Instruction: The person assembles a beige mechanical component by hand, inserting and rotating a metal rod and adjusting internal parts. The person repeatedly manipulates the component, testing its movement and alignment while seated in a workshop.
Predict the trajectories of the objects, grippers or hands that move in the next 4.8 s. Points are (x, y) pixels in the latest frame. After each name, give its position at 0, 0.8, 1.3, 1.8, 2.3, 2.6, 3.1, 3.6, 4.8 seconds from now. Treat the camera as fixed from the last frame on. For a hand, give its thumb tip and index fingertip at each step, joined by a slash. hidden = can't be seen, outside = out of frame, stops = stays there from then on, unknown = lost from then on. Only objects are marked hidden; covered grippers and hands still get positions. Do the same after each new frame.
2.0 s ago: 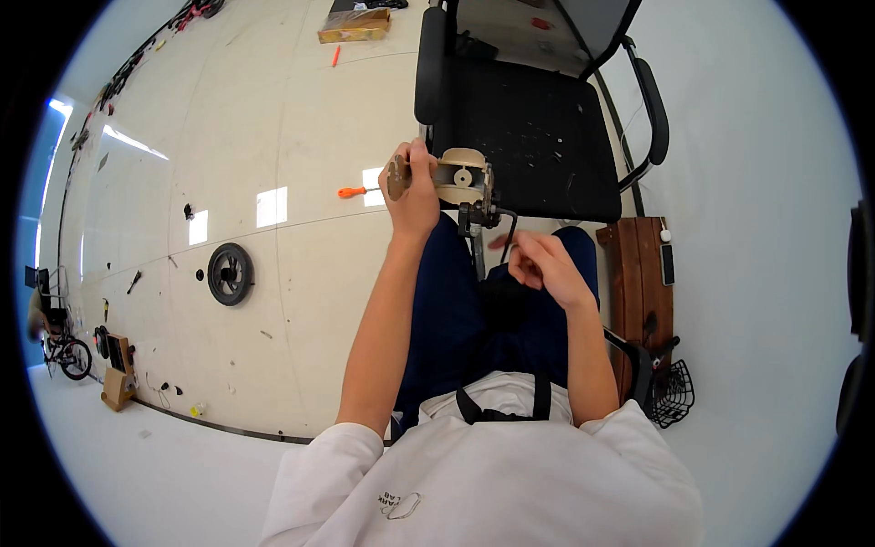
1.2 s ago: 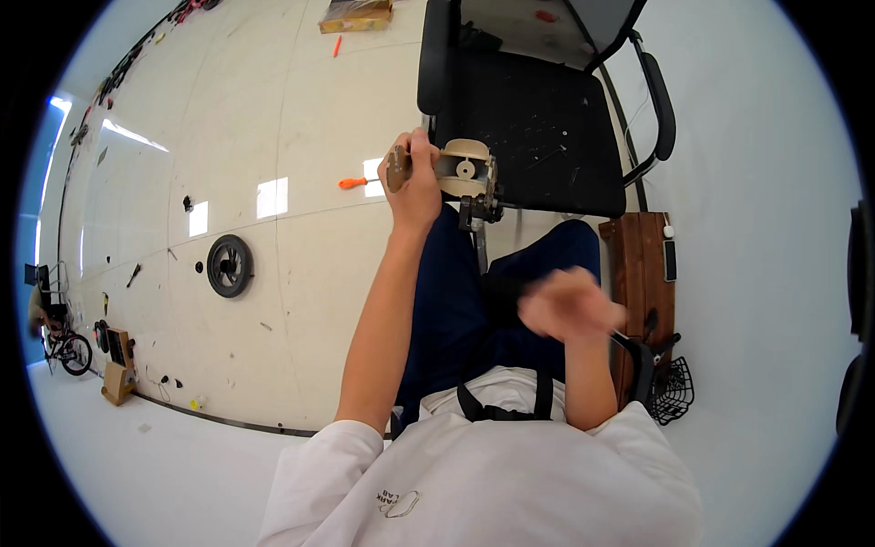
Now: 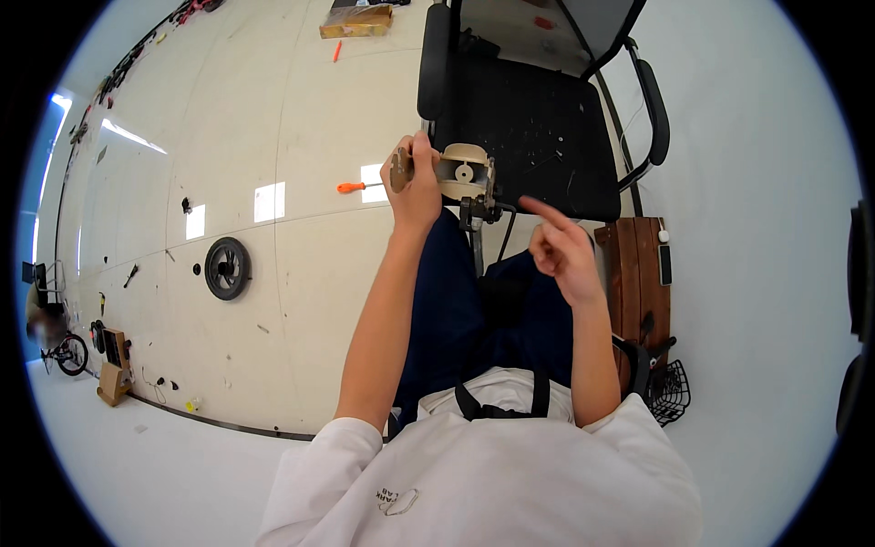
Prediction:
beige metal bracket assembly with black mechanism: (462, 178) (461, 179) (453, 176) (464, 181) (473, 182) (480, 188) stops
black L-shaped hex key: (509, 232) (506, 257) (501, 242) (520, 235) (524, 206) (549, 177) (531, 208) (526, 224) (527, 224)
left hand: (421, 135)/(429, 165) (419, 137)/(428, 165) (403, 134)/(417, 161) (424, 139)/(432, 167) (433, 142)/(441, 170) (449, 148)/(451, 174) stops
right hand: (550, 226)/(522, 209) (508, 266)/(517, 225) (494, 243)/(501, 215) (537, 221)/(506, 243) (509, 211)/(520, 198) (535, 135)/(525, 133) (528, 196)/(553, 168) (503, 254)/(535, 195) (507, 234)/(530, 174)

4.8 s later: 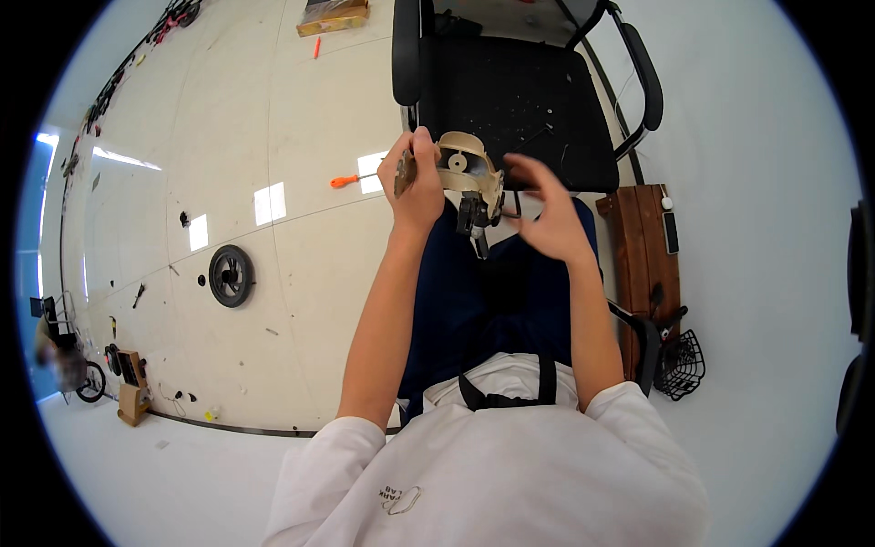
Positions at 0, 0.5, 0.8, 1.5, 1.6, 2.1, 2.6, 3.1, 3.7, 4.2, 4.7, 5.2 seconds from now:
black L-shaped hex key: (517, 202) (548, 200) (538, 198) (538, 227) (520, 255) (520, 210) (517, 191) (520, 189) (506, 210) (496, 249) (504, 230) (511, 156)
left hand: (421, 132)/(431, 159) (433, 132)/(438, 161) (422, 129)/(429, 159) (423, 126)/(435, 156) (417, 125)/(431, 154) (414, 127)/(429, 153) (411, 126)/(427, 154) (406, 125)/(425, 155) (407, 128)/(423, 157) (402, 124)/(418, 154) stops
right hand: (496, 215)/(516, 150) (500, 213)/(511, 159) (500, 195)/(499, 151) (520, 210)/(512, 160) (509, 229)/(508, 167) (506, 189)/(522, 128) (510, 192)/(515, 166) (546, 232)/(515, 166) (540, 193)/(498, 203) (522, 240)/(476, 253) (522, 283)/(478, 230) (558, 245)/(508, 165)

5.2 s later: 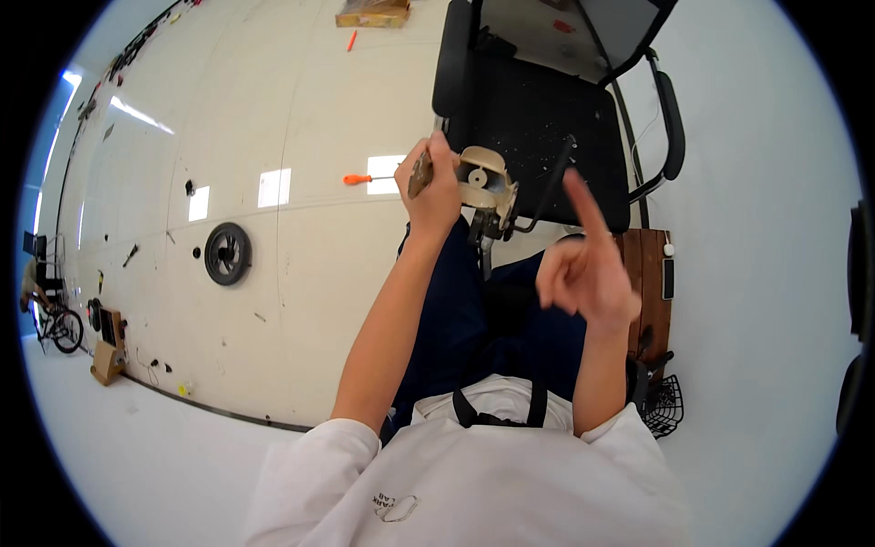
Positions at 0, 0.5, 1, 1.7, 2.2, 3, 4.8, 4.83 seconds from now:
beige metal bracket assembly with black mechanism: (481, 190) (463, 169) (465, 175) (479, 186) (539, 215) (533, 212) (466, 179) (465, 179)
black L-shaped hex key: (550, 189) (535, 215) (505, 263) (517, 274) (569, 275) (546, 257) (505, 263) (504, 259)
left hand: (441, 135)/(451, 166) (415, 131)/(430, 159) (413, 130)/(430, 160) (437, 140)/(448, 168) (508, 168)/(504, 175) (495, 167)/(493, 171) (415, 134)/(430, 166) (412, 132)/(428, 164)
right hand: (581, 282)/(543, 196) (543, 295)/(522, 240) (503, 299)/(499, 256) (503, 288)/(524, 242) (579, 264)/(587, 287) (551, 243)/(536, 267) (525, 253)/(493, 228) (514, 274)/(489, 252)

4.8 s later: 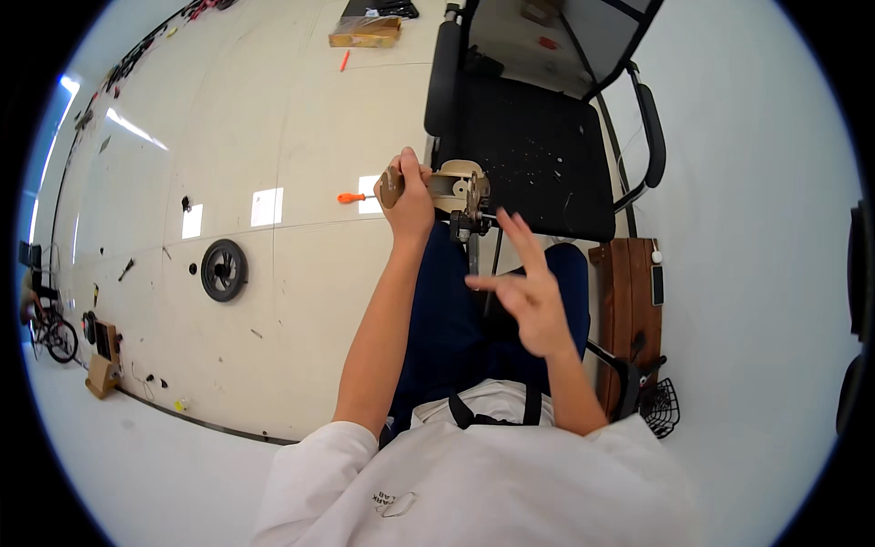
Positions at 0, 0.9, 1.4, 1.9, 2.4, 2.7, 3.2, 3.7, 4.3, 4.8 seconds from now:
beige metal bracket assembly with black mechanism: (455, 193) (489, 197) (472, 194) (477, 202) (464, 195) (459, 185) (460, 189) (497, 196) (512, 200) (500, 220)
black L-shaped hex key: (494, 265) (512, 247) (500, 251) (535, 190) (508, 262) (516, 237) (518, 265) (553, 251) (584, 260) (548, 299)
left hand: (406, 150)/(421, 180) (449, 157)/(454, 165) (434, 160)/(442, 165) (439, 155)/(447, 187) (417, 149)/(430, 179) (416, 151)/(427, 177) (436, 158)/(438, 177) (474, 178)/(467, 188) (488, 183)/(476, 204) (486, 192)/(474, 209)
right hand: (504, 277)/(480, 259) (517, 254)/(513, 242) (510, 291)/(515, 257) (532, 174)/(530, 164) (496, 303)/(497, 320) (498, 289)/(525, 276) (483, 283)/(473, 166) (513, 242)/(514, 156) (557, 236)/(542, 195) (578, 288)/(538, 292)

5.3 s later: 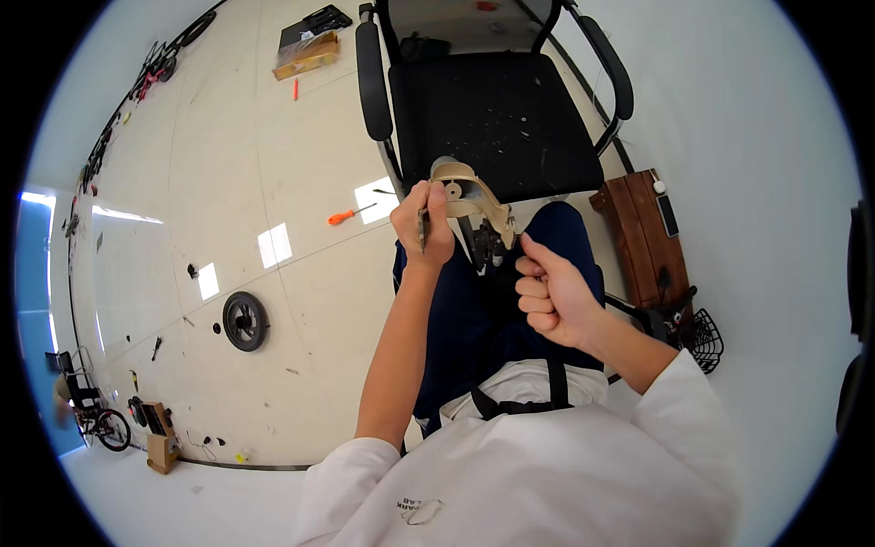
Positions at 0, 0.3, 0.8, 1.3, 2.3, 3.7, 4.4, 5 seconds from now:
beige metal bracket assembly with black mechanism: (469, 205) (448, 195) (445, 203) (460, 206) (463, 202) (438, 201) (454, 215) (447, 204)
black L-shaped hex key: (524, 242) (513, 222) (498, 228) (519, 229) (522, 265) (497, 281) (491, 301) (495, 300)
left hand: (438, 184)/(437, 207) (409, 175)/(418, 202) (407, 179)/(414, 199) (431, 181)/(429, 201) (425, 176)/(430, 184) (399, 180)/(407, 201) (416, 177)/(419, 198) (403, 176)/(415, 202)
right hand: (526, 238)/(546, 274) (519, 216)/(521, 262) (488, 195)/(502, 222) (514, 202)/(520, 232) (510, 258)/(502, 237) (493, 329)/(508, 269) (468, 336)/(489, 305) (463, 288)/(488, 296)

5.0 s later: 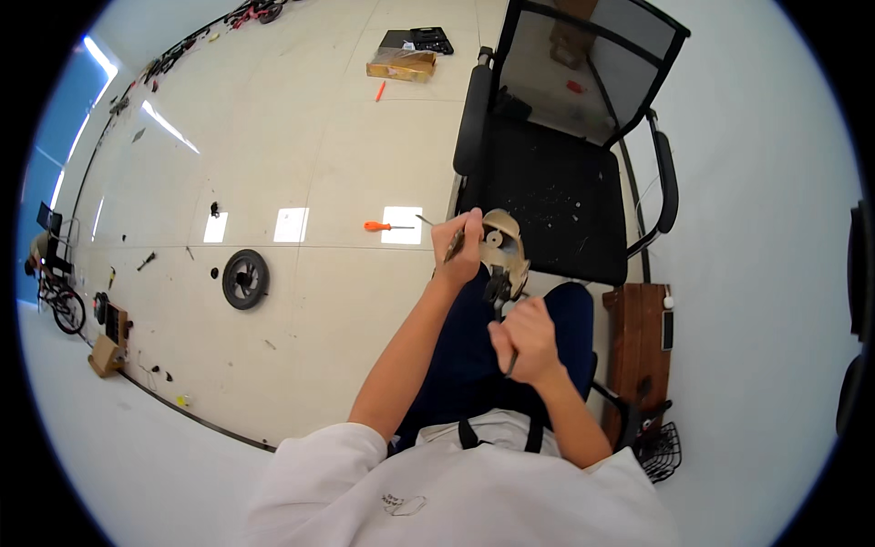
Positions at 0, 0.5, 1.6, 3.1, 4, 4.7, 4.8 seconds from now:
black L-shaped hex key: (515, 346) (540, 323) (512, 337) (540, 302) (494, 335) (504, 314) (501, 327)
left hand: (474, 214)/(474, 241) (474, 212)/(475, 239) (460, 206)/(465, 238) (489, 208)/(488, 233) (450, 201)/(456, 237) stops
right hand: (491, 328)/(511, 341) (507, 308)/(522, 327) (521, 324)/(509, 340) (520, 299)/(541, 256) (496, 301)/(528, 248) (518, 299)/(499, 308) (521, 323)/(493, 329)

